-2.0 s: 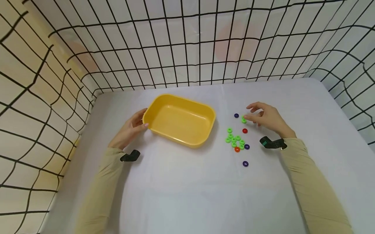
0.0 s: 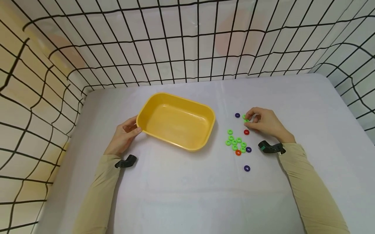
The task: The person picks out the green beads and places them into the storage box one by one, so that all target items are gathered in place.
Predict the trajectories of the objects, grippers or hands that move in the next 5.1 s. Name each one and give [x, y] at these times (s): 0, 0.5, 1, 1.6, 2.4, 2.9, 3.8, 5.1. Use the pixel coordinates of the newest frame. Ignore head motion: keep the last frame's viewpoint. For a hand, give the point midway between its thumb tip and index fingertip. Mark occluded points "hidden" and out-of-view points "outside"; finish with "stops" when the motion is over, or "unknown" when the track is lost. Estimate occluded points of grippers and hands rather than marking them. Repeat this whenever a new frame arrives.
green ring bead: [247, 120] [229, 98] [166, 116] [166, 120] stops
green ring bead: [244, 116] [244, 116] [244, 116] [244, 116] [245, 116] [245, 116] [217, 95] [173, 119]
right hand: [248, 122] [230, 100] [170, 116] [169, 120] [243, 114] [245, 117] [218, 97] [175, 118]

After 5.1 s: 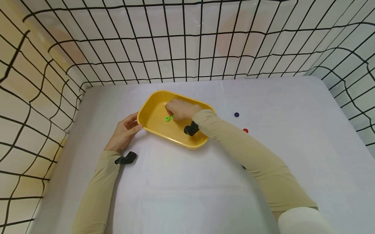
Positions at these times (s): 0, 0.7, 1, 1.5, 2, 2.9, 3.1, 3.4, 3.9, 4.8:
green ring bead: [230, 130] [230, 130] [230, 130] [229, 130] [230, 128] [181, 110] [169, 120] [168, 126] stops
right hand: [176, 116] [206, 93] [230, 112] [232, 130] [234, 128] [184, 111] [174, 120] [172, 124] [171, 126] [184, 114]

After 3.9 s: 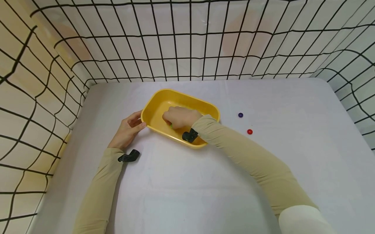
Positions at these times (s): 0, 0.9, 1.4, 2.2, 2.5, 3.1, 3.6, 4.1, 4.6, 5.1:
green ring bead: [242, 139] [242, 139] [242, 139] [242, 138] [242, 137] [240, 117] [188, 113] hidden hidden hidden
right hand: [175, 125] [188, 114] [239, 123] [243, 139] [243, 139] [241, 120] [190, 114] [180, 121] stops

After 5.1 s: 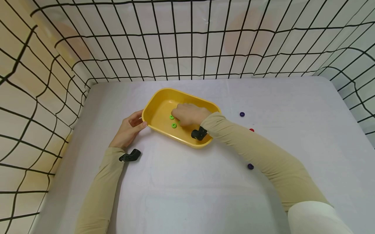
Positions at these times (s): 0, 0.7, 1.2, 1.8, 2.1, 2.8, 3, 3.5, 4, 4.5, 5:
green ring bead: [235, 137] [235, 137] [235, 137] [235, 137] [234, 136] [233, 135] [233, 136] [234, 134] [236, 133] [238, 128] [210, 104]
right hand: [182, 122] [184, 116] [219, 108] [240, 136] [237, 137] [236, 137] [236, 137] [237, 136] [239, 135] [240, 130] [213, 106]

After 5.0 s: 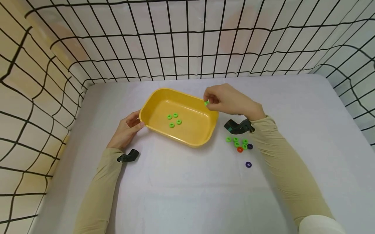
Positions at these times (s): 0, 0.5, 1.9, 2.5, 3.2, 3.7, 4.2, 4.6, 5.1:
green ring bead: [207, 103] [185, 108] hidden [187, 119] stops
right hand: [210, 105] [187, 109] [189, 117] [200, 102] [251, 135] [249, 141] stops

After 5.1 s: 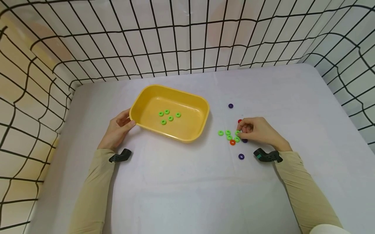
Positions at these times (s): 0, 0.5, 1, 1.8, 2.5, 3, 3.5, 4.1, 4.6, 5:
green ring bead: [238, 133] [238, 127] [200, 100] [174, 111] stops
right hand: [241, 133] [241, 127] [204, 102] [177, 111] [176, 108] [206, 92] [235, 118] [237, 130] [239, 139] [240, 140]

